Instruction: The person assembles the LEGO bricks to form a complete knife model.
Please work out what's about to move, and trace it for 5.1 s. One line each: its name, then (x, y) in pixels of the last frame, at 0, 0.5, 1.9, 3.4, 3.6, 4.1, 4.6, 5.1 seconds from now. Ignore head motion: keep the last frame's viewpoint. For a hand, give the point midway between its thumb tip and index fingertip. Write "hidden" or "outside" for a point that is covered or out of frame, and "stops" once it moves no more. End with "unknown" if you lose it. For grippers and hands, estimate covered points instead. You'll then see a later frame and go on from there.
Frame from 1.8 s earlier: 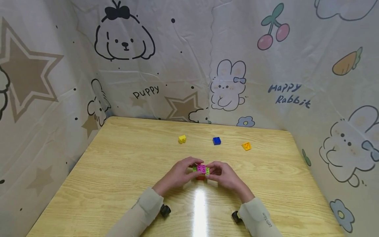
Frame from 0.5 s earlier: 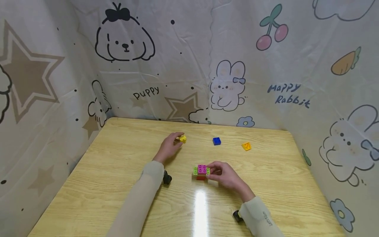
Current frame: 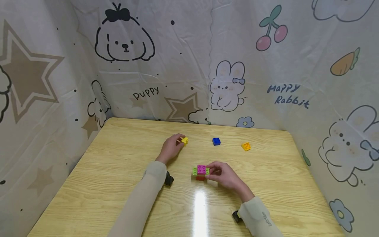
yellow square LEGO brick: (185, 141) (186, 141) (187, 145) (199, 166) stops
left hand: (185, 140) (187, 139) (187, 144) (198, 164) (199, 165) (201, 165) stops

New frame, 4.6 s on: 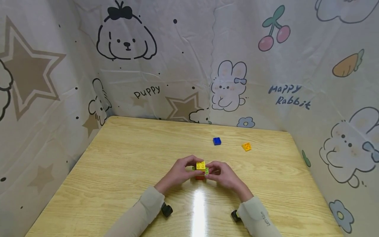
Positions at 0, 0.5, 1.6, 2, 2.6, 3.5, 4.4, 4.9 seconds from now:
right hand: (204, 170) (204, 170) (204, 170) (204, 170) (204, 170) (204, 170) (207, 164) (220, 138)

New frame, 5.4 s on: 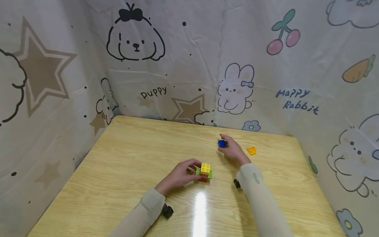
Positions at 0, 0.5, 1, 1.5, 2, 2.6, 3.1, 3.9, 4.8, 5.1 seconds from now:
blue square LEGO brick: (222, 144) (221, 149) (220, 151) (218, 149) (217, 148) (214, 150) (213, 156) (209, 165) stops
right hand: (218, 140) (217, 147) (217, 148) (215, 146) (215, 147) (212, 149) (210, 154) (204, 163) stops

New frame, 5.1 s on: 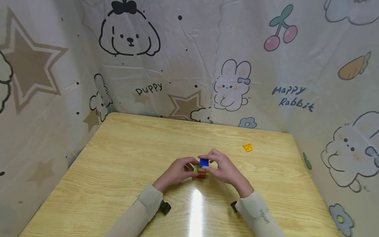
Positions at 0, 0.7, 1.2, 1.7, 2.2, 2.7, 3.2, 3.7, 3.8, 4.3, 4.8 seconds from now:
orange-yellow sloped LEGO brick: (248, 147) (248, 147) (248, 147) (248, 147) (248, 147) (248, 147) (244, 149) (240, 148) (238, 147) (230, 145) (225, 145)
right hand: (200, 162) (200, 162) (200, 162) (199, 163) (214, 149) (244, 140) (238, 147) (234, 146) (233, 146) (226, 143) (221, 143)

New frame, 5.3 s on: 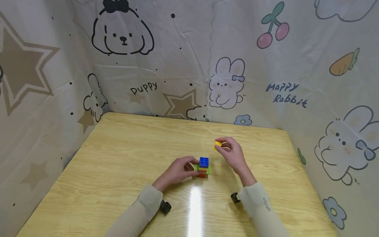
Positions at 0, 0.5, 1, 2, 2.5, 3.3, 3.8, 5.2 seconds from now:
orange-yellow sloped LEGO brick: (218, 145) (211, 150) (208, 153) (202, 157) stops
right hand: (214, 142) (210, 148) (208, 152) (202, 158) stops

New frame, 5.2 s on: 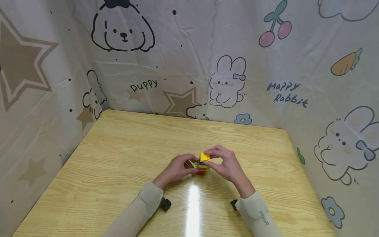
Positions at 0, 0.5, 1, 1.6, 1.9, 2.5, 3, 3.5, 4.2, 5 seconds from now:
yellow square LEGO brick: (203, 167) (202, 167) (203, 167) (203, 167) (203, 166) (203, 166) (203, 166) (204, 166) (204, 166) (202, 154)
blue square LEGO brick: (202, 163) (202, 164) (202, 163) (202, 163) (202, 163) (202, 163) (201, 163) (204, 163) (204, 164) (202, 149)
orange-yellow sloped LEGO brick: (204, 157) (205, 158) (205, 157) (205, 157) (205, 157) (205, 157) (205, 157) (205, 157) (205, 156) (203, 143)
left hand: (199, 165) (198, 165) (199, 165) (199, 164) (199, 165) (199, 164) (199, 164) (199, 165) (199, 165) (198, 156)
right hand: (204, 157) (203, 157) (202, 156) (202, 157) (202, 156) (203, 156) (203, 155) (204, 163) (205, 166) (204, 158)

